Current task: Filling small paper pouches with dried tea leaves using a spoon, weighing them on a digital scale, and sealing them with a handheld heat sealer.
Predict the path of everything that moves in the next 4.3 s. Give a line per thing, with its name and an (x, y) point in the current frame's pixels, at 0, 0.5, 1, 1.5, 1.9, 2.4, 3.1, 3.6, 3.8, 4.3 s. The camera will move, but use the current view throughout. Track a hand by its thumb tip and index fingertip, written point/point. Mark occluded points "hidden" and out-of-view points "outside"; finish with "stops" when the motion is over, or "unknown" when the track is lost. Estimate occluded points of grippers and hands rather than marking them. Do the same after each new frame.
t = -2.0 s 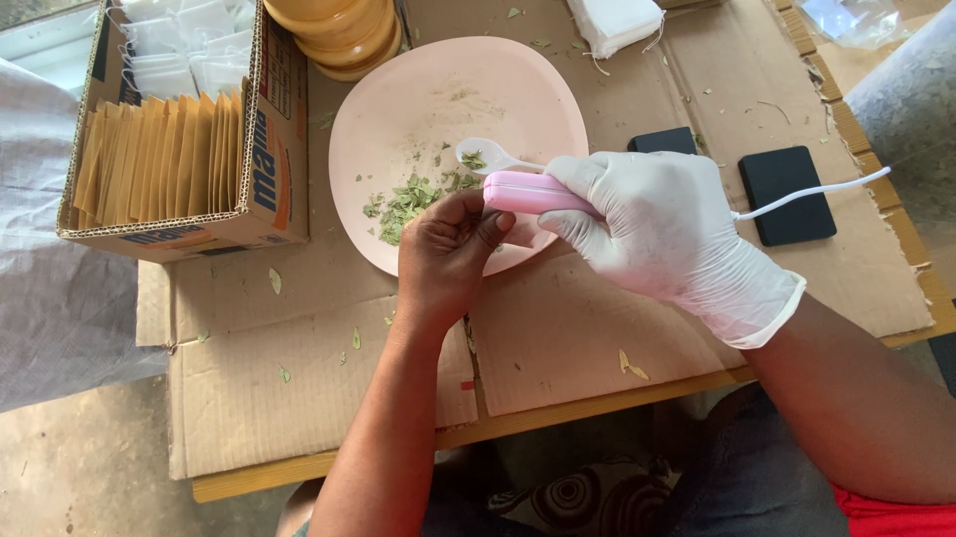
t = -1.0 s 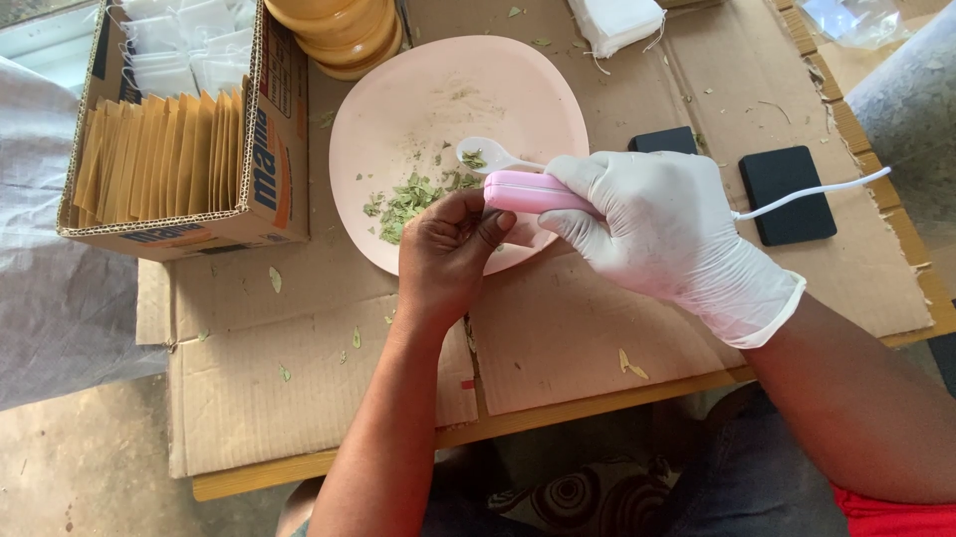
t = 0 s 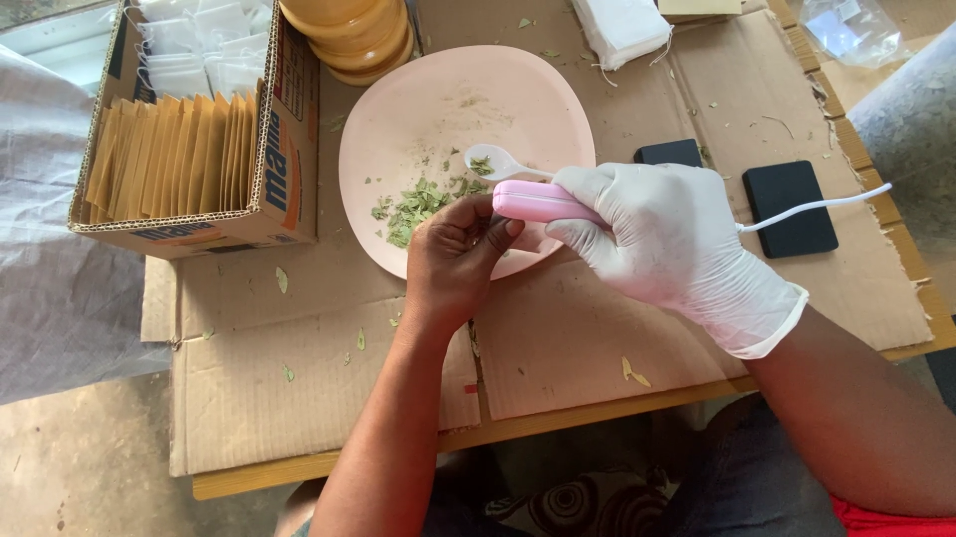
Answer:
pink handheld heat sealer: (571, 204) (562, 205) (555, 208) (558, 206) (562, 184) (743, 91) (760, 101) (764, 104) (786, 122) (786, 122)
white filled tea bag: (529, 237) (527, 237) (523, 236) (523, 236) (523, 226) (491, 201) (438, 258) (440, 286) (446, 285) (427, 289)
left hand: (519, 219)/(521, 207) (521, 219)/(521, 204) (521, 220)/(522, 205) (520, 220)/(521, 207) (514, 218)/(514, 208) (481, 201)/(487, 197) (428, 268)/(422, 267) (430, 291)/(408, 296) (432, 285)/(391, 247) (382, 252)/(352, 223)
right hand: (552, 218)/(556, 193) (550, 219)/(548, 181) (549, 221)/(540, 177) (553, 221)/(540, 174) (552, 202)/(524, 143) (719, 110)/(753, 94) (727, 78)/(772, 88) (757, 93)/(779, 104) (735, 63)/(758, 20) (701, 35)/(698, 23)

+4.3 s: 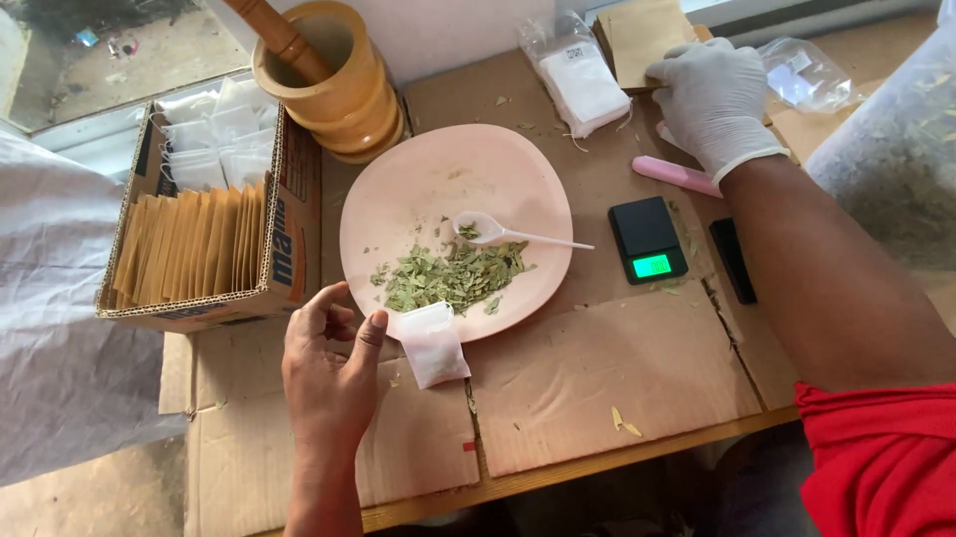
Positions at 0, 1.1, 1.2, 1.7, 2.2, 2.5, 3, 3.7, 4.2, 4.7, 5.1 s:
brown paper pouch: (651, 40) (506, 296) (506, 284) (512, 276) (504, 237) (518, 234) (524, 243) (527, 243) (509, 251) stops
left hand: (378, 316)/(350, 290) (499, 275)/(506, 261) (491, 266)/(496, 256) (511, 253)/(498, 218) (524, 262)/(521, 253) (529, 267)/(529, 257) (526, 266)/(531, 258) (512, 261)/(520, 255) (524, 262)/(525, 260) (523, 276)/(519, 269) (526, 273)/(516, 271)
right hand: (661, 96)/(657, 85) (549, 289)/(524, 261) (549, 284)/(532, 256) (538, 275)/(520, 261) (544, 262)/(535, 244) (546, 257)/(540, 238) (540, 253)/(533, 235) (538, 260)/(530, 246) (531, 274)/(522, 248) (521, 303)/(512, 263) (526, 292)/(516, 255)

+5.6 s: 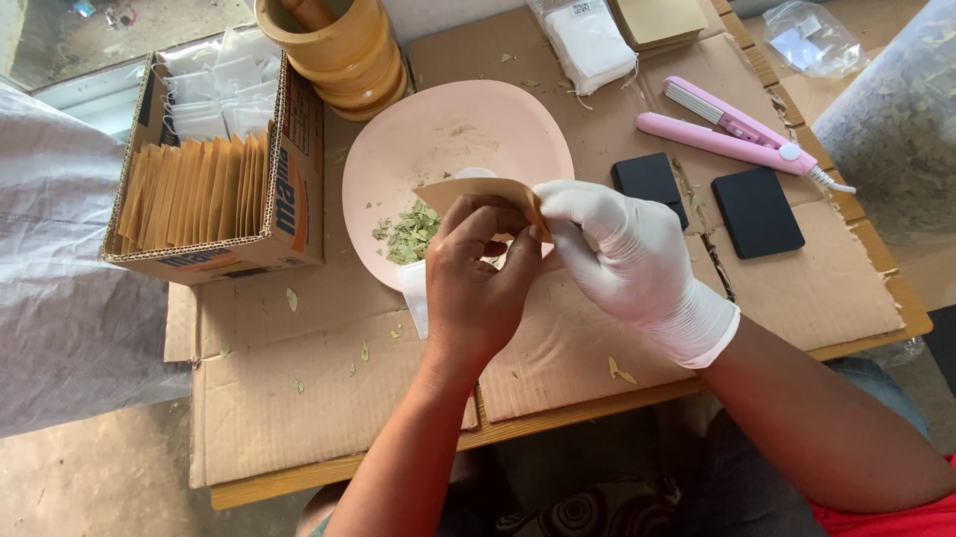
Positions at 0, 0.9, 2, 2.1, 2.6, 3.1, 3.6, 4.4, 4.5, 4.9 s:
brown paper pouch: (484, 195) (489, 208) (524, 209) (526, 212) (531, 219) (524, 223) (512, 227) stops
left hand: (532, 231)/(529, 233) (524, 233)/(524, 234) (548, 230)/(514, 161) (555, 231)/(519, 163) (529, 232)/(521, 169) (545, 214)/(510, 172) (572, 238)/(502, 177) (524, 224)/(495, 168) (526, 224)/(492, 165) (520, 230)/(498, 171)
right hand: (550, 212)/(530, 198) (553, 212)/(539, 212) (539, 230)/(509, 199) (542, 219)/(514, 197) (535, 240)/(501, 178) (548, 252)/(499, 220) (538, 294)/(495, 269) (523, 255)/(485, 254) (523, 252)/(485, 239) (521, 267)/(478, 264)

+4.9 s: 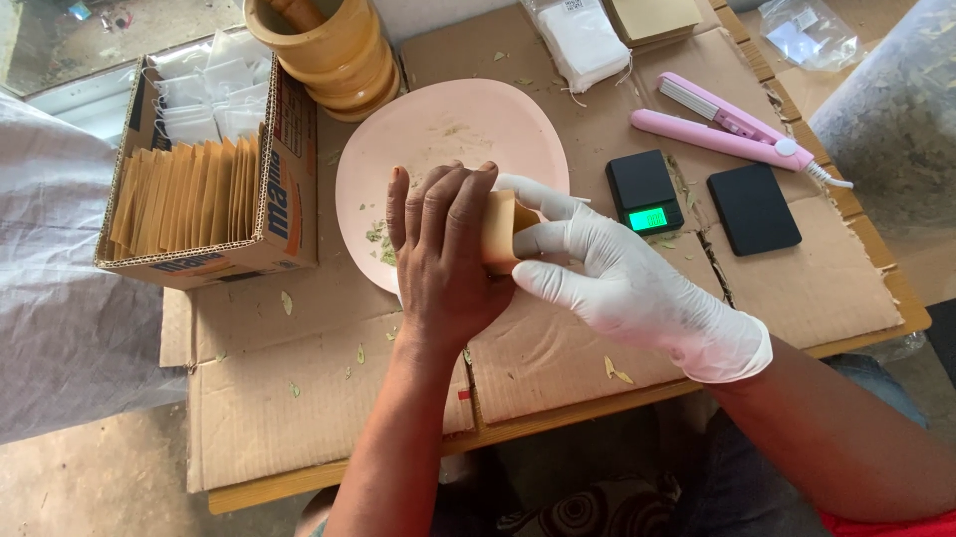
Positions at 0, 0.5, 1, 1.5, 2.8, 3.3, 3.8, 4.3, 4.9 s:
white filled tea bag: (403, 297) (403, 297) (403, 297) (376, 312) (388, 256) (398, 256) (403, 256) (405, 261) (407, 272)
brown paper pouch: (500, 231) (418, 228) (331, 267) (324, 266) (408, 262) (419, 263) (424, 261) (430, 261) (436, 264)
left hand: (513, 230)/(489, 171) (447, 233)/(405, 167) (375, 277)/(317, 210) (368, 283)/(299, 206) (423, 298)/(396, 217) (435, 300)/(406, 211) (435, 303)/(407, 206) (443, 307)/(412, 202) (459, 309)/(423, 207)
right hand: (512, 269)/(470, 266) (561, 201)/(538, 169) (433, 280)/(417, 244) (420, 284)/(426, 265) (483, 203)/(490, 194) (481, 209)/(488, 204) (484, 212)/(495, 211) (475, 232)/(486, 225) (468, 246)/(482, 231)

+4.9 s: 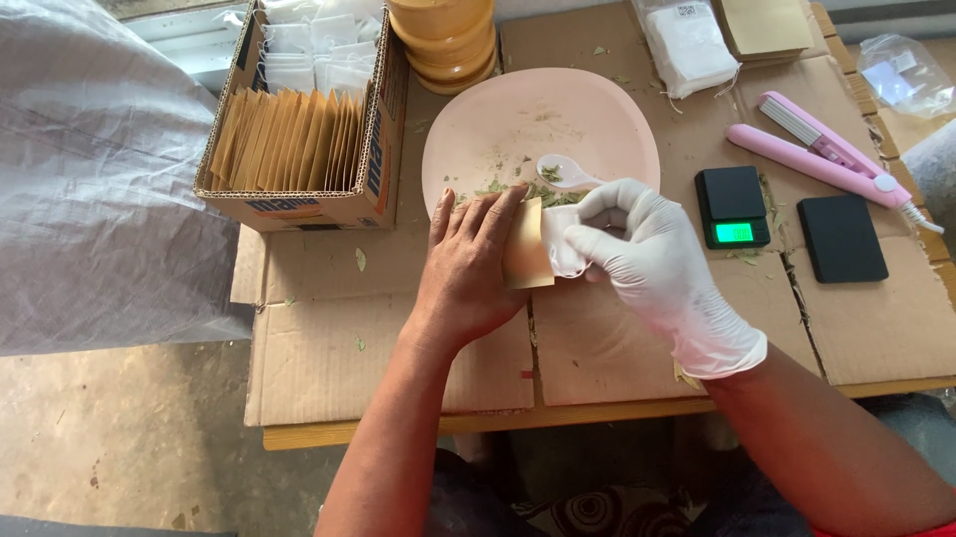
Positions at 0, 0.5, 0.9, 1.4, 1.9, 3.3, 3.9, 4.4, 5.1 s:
brown paper pouch: (521, 245) (523, 245) (524, 246) (521, 247) (524, 253) (534, 268) (545, 253) (520, 240) (526, 230)
left hand: (534, 291)/(522, 187) (534, 298)/(525, 189) (536, 297)/(525, 189) (528, 296)/(521, 191) (537, 298)/(532, 197) (541, 300)/(539, 204) (534, 259)/(553, 226) (467, 206)/(472, 170) (446, 190)/(480, 155)
right hand: (565, 231)/(580, 219) (558, 237)/(571, 217) (555, 254)/(568, 217) (568, 228)/(574, 206) (561, 267)/(554, 270) (574, 268)/(582, 290) (549, 262)/(591, 270) (537, 261)/(529, 226) (555, 264)/(571, 234)

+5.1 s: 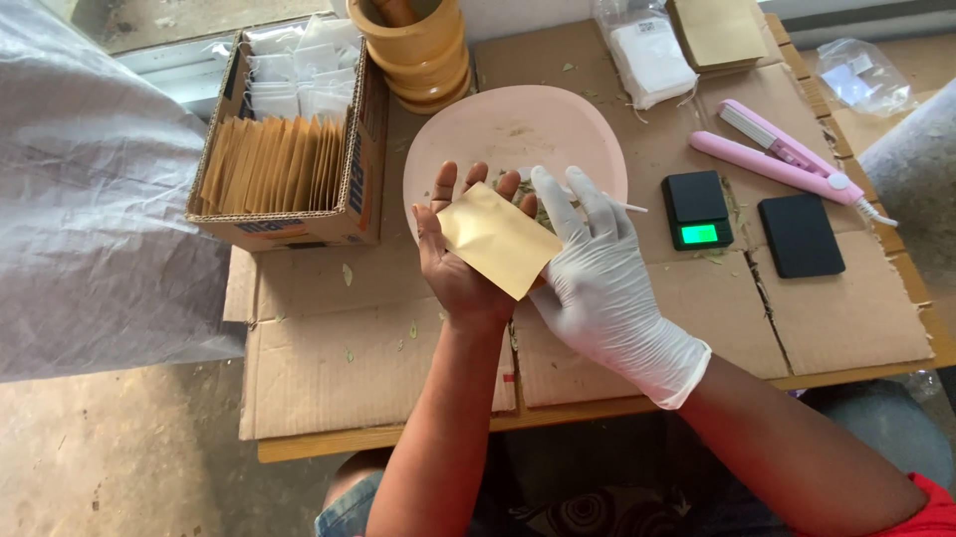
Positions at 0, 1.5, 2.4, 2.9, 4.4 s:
brown paper pouch: (497, 239) (502, 191) (482, 188) (490, 184) (508, 195)
left hand: (420, 204)/(451, 171) (430, 164)/(460, 130) (409, 168)/(441, 135) (415, 170)/(447, 138) (439, 164)/(479, 133)
right hand: (526, 269)/(540, 241) (537, 221)/(547, 211) (558, 200)/(526, 185) (542, 219)/(519, 197) (534, 231)/(536, 203)

